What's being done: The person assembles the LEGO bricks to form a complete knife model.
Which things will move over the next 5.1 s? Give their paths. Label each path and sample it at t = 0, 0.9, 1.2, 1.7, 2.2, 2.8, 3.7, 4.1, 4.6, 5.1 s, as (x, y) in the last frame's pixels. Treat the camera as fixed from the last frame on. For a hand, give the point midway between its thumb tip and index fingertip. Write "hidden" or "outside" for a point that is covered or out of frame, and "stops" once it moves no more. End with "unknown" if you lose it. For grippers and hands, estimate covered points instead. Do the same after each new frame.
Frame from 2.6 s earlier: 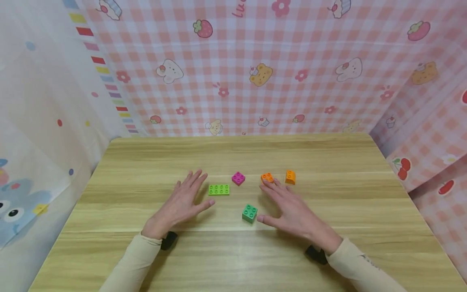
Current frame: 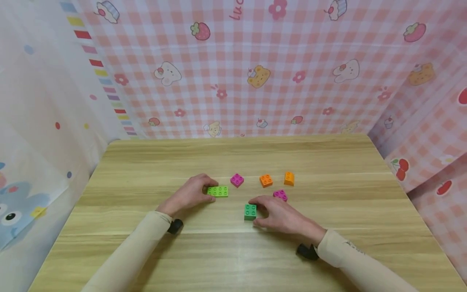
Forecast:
lime green long flat brick: (218, 191) (221, 194) (224, 197) (232, 201) (240, 204) (247, 207) stops
left hand: (217, 190) (220, 194) (223, 196) (230, 200) (238, 204) (245, 207) stops

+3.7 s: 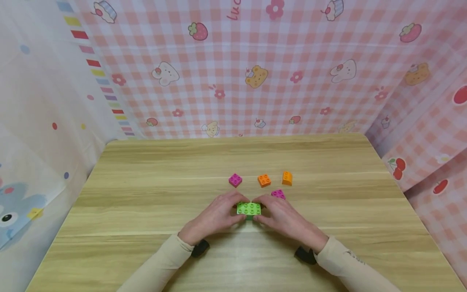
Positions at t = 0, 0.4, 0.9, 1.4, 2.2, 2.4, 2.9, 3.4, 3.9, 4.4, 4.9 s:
magenta square brick: (278, 195) (278, 195) (278, 195) (278, 195) (278, 196) (278, 196) (277, 197) (274, 193) (265, 195) (254, 200) (246, 204)
right hand: (251, 208) (251, 207) (248, 208) (252, 202) (272, 194) (274, 194) (274, 194) (271, 192) (261, 193) (251, 198) (244, 202)

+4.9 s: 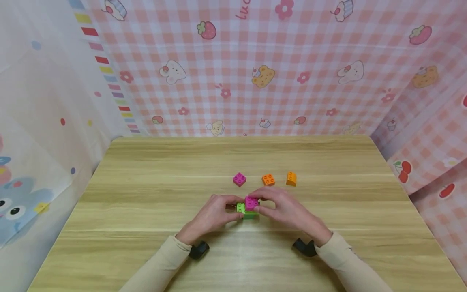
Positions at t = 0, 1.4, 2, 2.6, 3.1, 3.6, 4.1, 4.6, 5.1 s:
magenta square brick: (239, 179) (239, 179) (239, 179) (241, 182) (247, 181) (248, 184) (248, 189) (248, 195) (247, 201)
right hand: (249, 201) (252, 186) (239, 178) (239, 179) (246, 179) (247, 182) (247, 189) (247, 194) (245, 200)

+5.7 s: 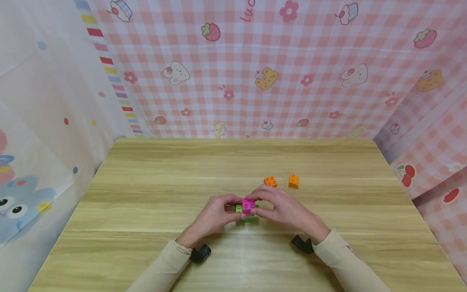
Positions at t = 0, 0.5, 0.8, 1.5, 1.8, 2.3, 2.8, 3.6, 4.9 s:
right hand: (247, 205) (247, 207) (247, 207) (252, 199) (263, 187) (266, 179) (266, 178) (266, 181) (264, 182)

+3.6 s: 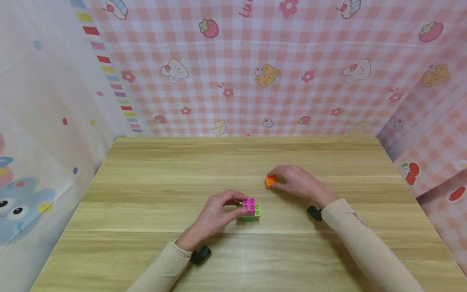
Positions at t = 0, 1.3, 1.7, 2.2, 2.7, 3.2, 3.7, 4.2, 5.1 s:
orange square brick: (271, 182) (268, 182) (266, 184) (262, 188) (258, 192) (253, 197) (250, 200) stops
right hand: (267, 180) (265, 181) (263, 184) (260, 187) (256, 192) (251, 196) (248, 199) stops

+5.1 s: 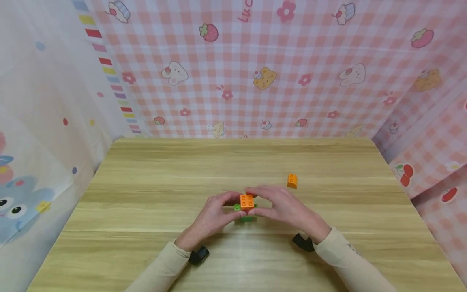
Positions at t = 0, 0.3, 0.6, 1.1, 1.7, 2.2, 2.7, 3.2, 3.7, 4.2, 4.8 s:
yellow-orange sloped brick: (292, 181) (292, 181) (292, 181) (292, 181) (292, 181) (292, 180) (292, 180) (287, 178) (281, 181) (274, 184) (266, 189)
right hand: (244, 199) (258, 189) (273, 180) (284, 176) (286, 176) (288, 175) (288, 176) (285, 176) (278, 178) (273, 182) (265, 186)

